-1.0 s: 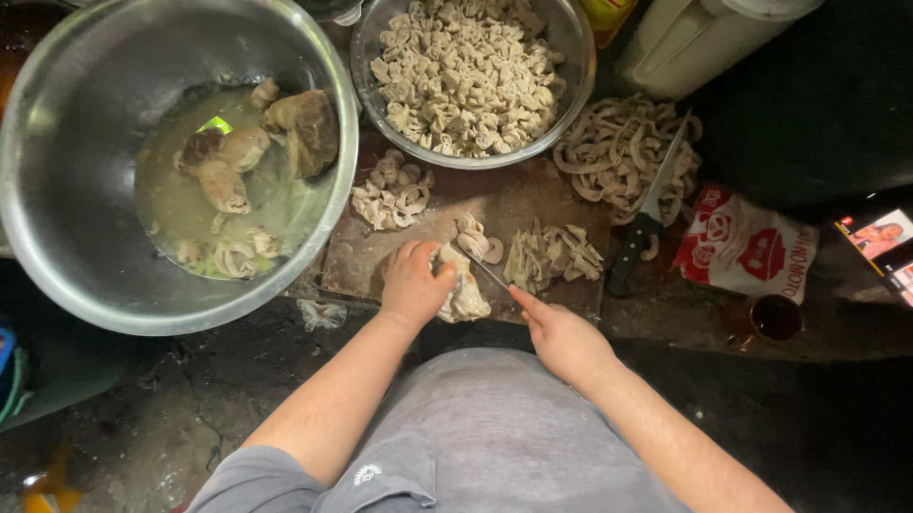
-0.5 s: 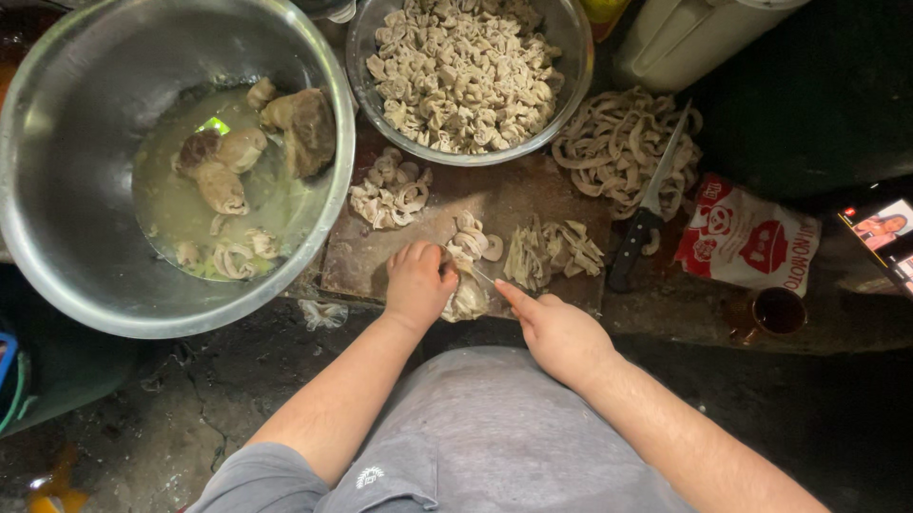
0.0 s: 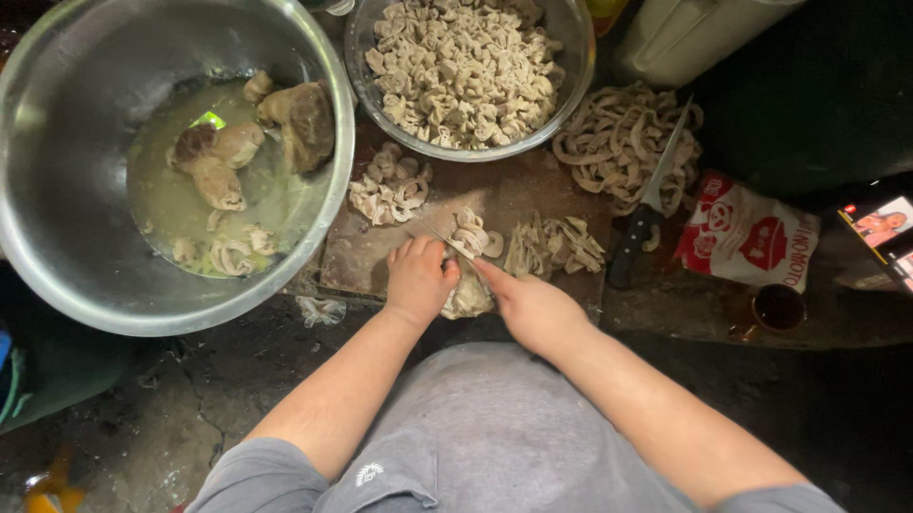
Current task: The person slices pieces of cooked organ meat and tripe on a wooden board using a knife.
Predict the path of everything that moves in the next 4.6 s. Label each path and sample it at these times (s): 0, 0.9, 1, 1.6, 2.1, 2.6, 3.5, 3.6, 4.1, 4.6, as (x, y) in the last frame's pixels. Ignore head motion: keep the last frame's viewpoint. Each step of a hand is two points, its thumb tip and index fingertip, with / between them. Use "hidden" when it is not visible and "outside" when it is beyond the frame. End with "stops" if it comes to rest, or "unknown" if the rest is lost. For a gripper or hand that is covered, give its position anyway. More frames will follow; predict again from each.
thin-bladed kitchen knife: (465, 255) (523, 299) (533, 309) (576, 323) (577, 319) (578, 314) (576, 316) (576, 318) (542, 296) (532, 298)
large pale piece of tripe: (465, 289) (458, 284) (464, 286) (474, 287) (474, 287) (482, 273) (476, 249) (473, 250) (479, 254) (479, 258)
bunch of curled organ meat slices: (475, 235) (475, 235) (475, 235) (486, 221) (397, 175) (397, 192) stops
left hand: (452, 265)/(443, 256) (430, 262)/(424, 247) (435, 256)/(429, 230) (491, 245)/(496, 237) (416, 185)/(408, 175) (476, 289)/(440, 259) (441, 276)/(432, 214) (427, 259)/(434, 215) (450, 252)/(443, 230) (472, 278)/(462, 243)
right hand: (500, 293)/(477, 260) (564, 342)/(547, 310) (567, 346)/(550, 314) (608, 375)/(599, 338) (614, 374)/(604, 341) (610, 361)/(606, 326) (609, 364)/(604, 331) (607, 364)/(603, 330) (572, 333)/(566, 314) (559, 328)/(555, 312)

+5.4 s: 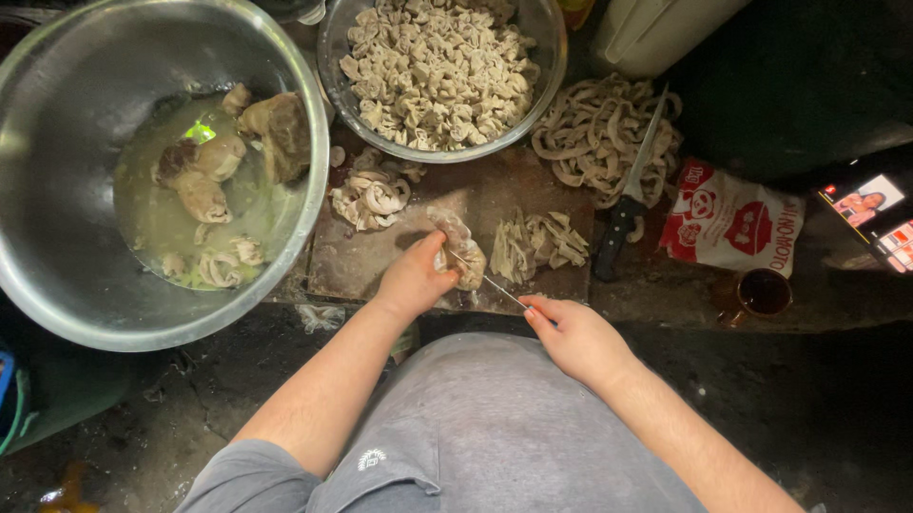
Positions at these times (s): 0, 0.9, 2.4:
thin-bladed kitchen knife: (498, 286) (463, 257) (509, 270)
left hand: (458, 272)/(445, 236) (458, 274)/(444, 253) (453, 270)/(465, 262)
right hand: (529, 315)/(522, 301) (485, 276)/(482, 266) (539, 311)/(534, 295)

